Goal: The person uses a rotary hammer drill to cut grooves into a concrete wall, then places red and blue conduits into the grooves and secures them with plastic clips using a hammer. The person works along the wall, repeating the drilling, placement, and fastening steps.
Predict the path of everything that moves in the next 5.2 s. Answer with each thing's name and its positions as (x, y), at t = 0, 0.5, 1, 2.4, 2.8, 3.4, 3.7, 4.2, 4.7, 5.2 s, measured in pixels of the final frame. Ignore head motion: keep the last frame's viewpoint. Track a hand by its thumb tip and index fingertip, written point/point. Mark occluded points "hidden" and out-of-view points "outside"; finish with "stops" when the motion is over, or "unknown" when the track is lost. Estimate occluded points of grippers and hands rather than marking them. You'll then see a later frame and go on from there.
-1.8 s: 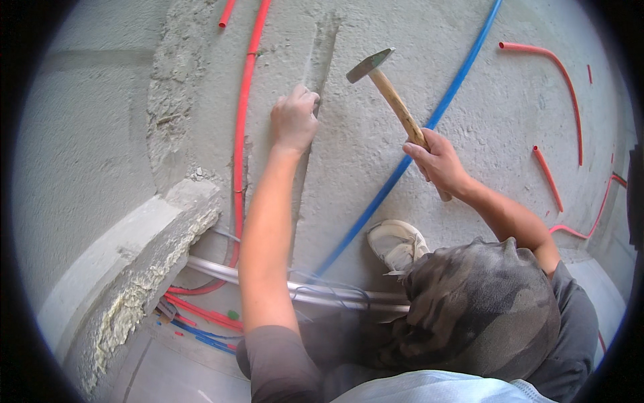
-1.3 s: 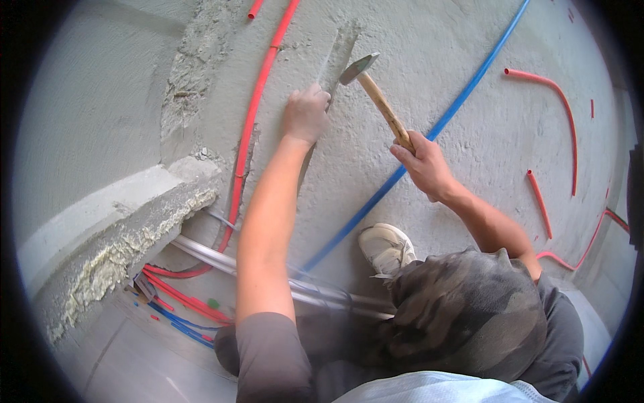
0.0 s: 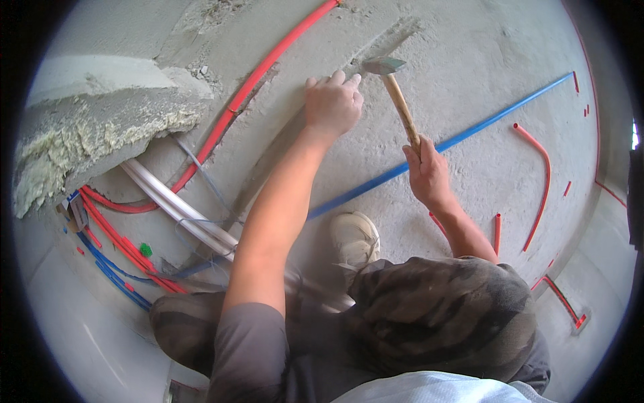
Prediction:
wooden-handled hammer: (401, 109) (396, 102) (399, 96) (408, 113) (398, 107) (384, 102) (376, 99) (388, 90) (347, 154) (290, 261)
block of green wall plugs: (145, 250) (145, 250) (145, 250) (145, 250) (145, 250) (145, 250) (145, 250) (145, 250) (149, 243) (152, 237)
left hand: (353, 90)/(358, 77) (344, 91)/(350, 72) (322, 88)/(327, 78) (343, 65)/(349, 62) (345, 65)/(345, 66) (344, 70)/(346, 44) (334, 71)/(340, 43) (332, 68)/(340, 45) (146, 243)/(144, 231) (157, 240)/(145, 230)
right hand: (406, 149)/(413, 141) (400, 144)/(407, 138) (401, 135)/(409, 132) (405, 149)/(404, 158) (395, 147)/(396, 154) (387, 146)/(393, 143) (385, 141)/(394, 133) (386, 134)/(398, 135) (362, 186)/(363, 175) (320, 267)/(306, 252)

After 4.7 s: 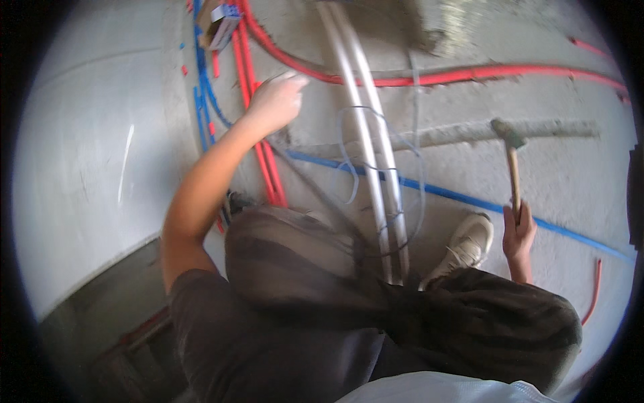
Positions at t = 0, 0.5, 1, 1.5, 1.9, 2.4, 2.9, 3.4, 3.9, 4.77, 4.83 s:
wooden-handled hammer: (514, 176) (422, 218) (372, 245) (372, 245) (372, 245) (372, 245) (372, 245) (372, 245) (372, 245) (361, 233) (361, 233)
long blue conduit: (433, 188) (433, 188) (433, 188) (433, 188) (433, 188) (433, 188) (408, 181) (421, 189) (436, 193) (440, 188) (443, 189)
block of green wall plugs: (286, 104) (287, 102) (298, 132) (304, 121) (301, 105) stops
single green wall plug: hidden hidden hidden hidden (333, 106) (327, 150) (329, 156) hidden hidden hidden hidden
left hand: (297, 97)/(303, 87) (289, 108)/(285, 92) (302, 141)/(299, 121) (309, 131)/(305, 112) (307, 116)/(300, 98) (336, 174)/(337, 158) (319, 163)/(312, 151) stops
right hand: (508, 208)/(514, 201) (457, 241)/(458, 220) (313, 146)/(323, 134) (313, 113)/(316, 116) (333, 108)/(337, 107) (333, 149)/(334, 146) (337, 162)/(333, 156) (334, 159)/(335, 157) (333, 155)/(337, 156) (371, 238)/(367, 221) (371, 241)/(365, 219)

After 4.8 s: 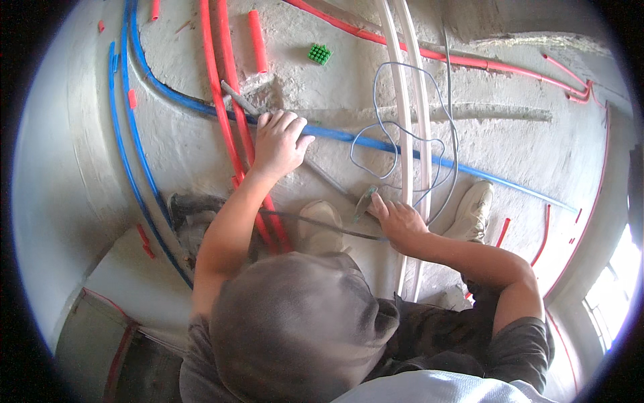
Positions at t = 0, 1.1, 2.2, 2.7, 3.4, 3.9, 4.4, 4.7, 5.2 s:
wooden-handled hammer: (385, 216) (349, 130) (369, 148) (343, 128) (390, 220) stops
long blue conduit: (439, 161) (452, 165) (452, 165) (466, 171) (408, 158) (408, 158) (389, 161) (391, 142) (477, 97)
small metal conduit clip: hidden hidden hidden hidden hidden hidden (426, 21) (494, 127) (528, 108)
left hand: (310, 139)/(305, 122) (306, 136)/(299, 127) (303, 135)/(298, 127) (303, 135)/(297, 127) (229, 70)/(222, 74) (178, 36)/(175, 39) (411, 15)/(426, 12) (491, 126)/(494, 125) (523, 109)/(524, 107)
right hand: (387, 224)/(375, 201) (386, 160)/(395, 152) (396, 175)/(406, 166) (384, 155)/(393, 149) (449, 210)/(450, 197) (513, 244)/(517, 244) (518, 182)/(512, 191) (531, 143)/(524, 153) (528, 103)/(528, 116)

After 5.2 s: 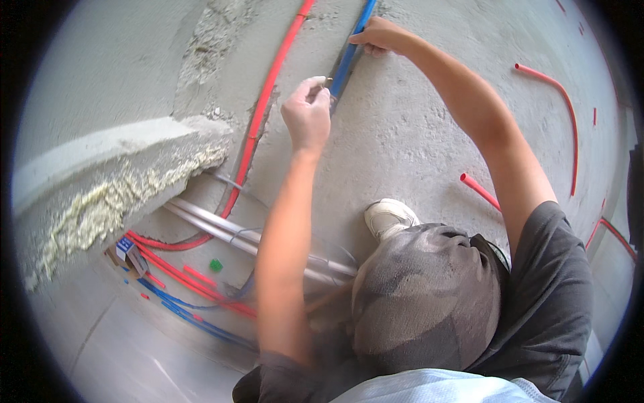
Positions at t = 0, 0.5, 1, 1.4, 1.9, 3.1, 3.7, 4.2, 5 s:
long blue conduit: (341, 73) (336, 70) (297, 170) (295, 175) (302, 167) (341, 67) (342, 65) (343, 65) (313, 194)
left hand: (324, 91)/(324, 85) (334, 79)/(333, 69) (338, 74)/(339, 66) (336, 72)/(342, 67) (339, 72)/(346, 70) (339, 71)/(347, 69) (340, 73)/(349, 70) (339, 72)/(347, 69) (363, 78)/(360, 76)
right hand: (348, 37)/(366, 46) (349, 45)/(363, 36) (350, 45)/(363, 38) (353, 44)/(363, 42) (356, 43)/(367, 43) (354, 42)/(364, 48) (354, 42)/(365, 48) (353, 40)/(365, 45) (355, 31)/(364, 31)

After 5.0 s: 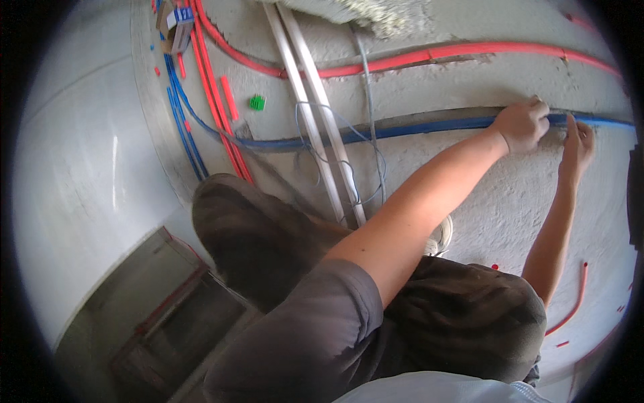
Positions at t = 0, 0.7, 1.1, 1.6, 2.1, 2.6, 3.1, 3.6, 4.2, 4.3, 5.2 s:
wooden-handled hammer: hidden (308, 218) (360, 221) (439, 223) (513, 223) (549, 175) (557, 172) (564, 176) (546, 167) (548, 166) (387, 168)
long blue conduit: (392, 132) (402, 129) (398, 126) (542, 107) (543, 109) (542, 111) (404, 124) (397, 126) (395, 126) (394, 125) (368, 135)
left hand: (536, 134)/(536, 130) (537, 127)/(539, 127) (532, 120)/(541, 121) (526, 113)/(539, 116) (526, 114)/(540, 116) (524, 117)/(539, 117) (519, 121)/(523, 116) (516, 124)/(521, 120) (517, 123)/(523, 120) (516, 125)/(523, 121) (220, 135)/(221, 138)
right hand: (571, 112)/(573, 119) (440, 250)/(441, 243) (361, 221)/(360, 211) (382, 229)/(383, 213) (498, 248)/(505, 242) (522, 201)/(530, 200) (525, 201)/(535, 198) (527, 202)/(535, 200) (522, 194)/(529, 192) (522, 195)/(529, 193) (432, 194)/(442, 183)

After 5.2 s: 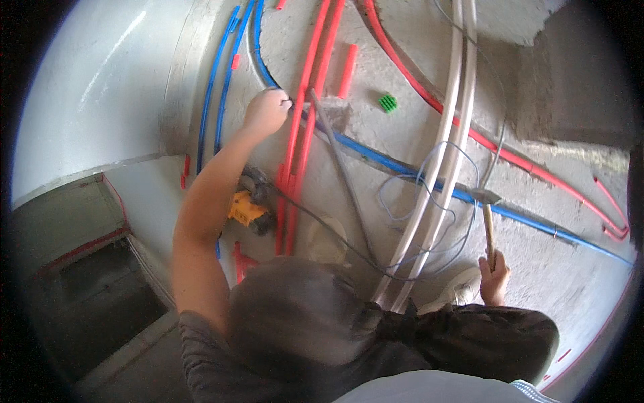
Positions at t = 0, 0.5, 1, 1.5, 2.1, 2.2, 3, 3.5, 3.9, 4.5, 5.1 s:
wooden-handled hammer: (489, 232) (493, 262) (491, 297) (491, 279) (485, 276) (484, 276) (482, 270) (480, 266) (468, 248) (463, 238) (458, 223)
open cardboard box of clips: outside outside outside (330, 13) (322, 14) (326, 14) stops
small metal conduit clip: hidden hidden hidden hidden hidden hidden hidden (316, 17) (314, 21) (336, 84) (357, 155)
left hand: (288, 99)/(283, 102) (304, 14)/(303, 5) outside (320, 10)/(320, 5) (321, 18)/(319, 14) (320, 15)/(324, 12) (314, 12)/(314, 10) (309, 16)/(311, 16) (320, 20)/(314, 18) (391, 117)/(398, 106) (355, 161)/(357, 161)
right hand: (483, 259)/(489, 253) (480, 292)/(487, 289) (468, 320)/(472, 322) (471, 308)/(476, 309) (466, 303)/(472, 300) (466, 302)/(471, 300) (465, 300)/(470, 297) (461, 294)/(466, 291) (452, 278)/(458, 273) (451, 270)/(456, 265) (451, 255)/(458, 248)

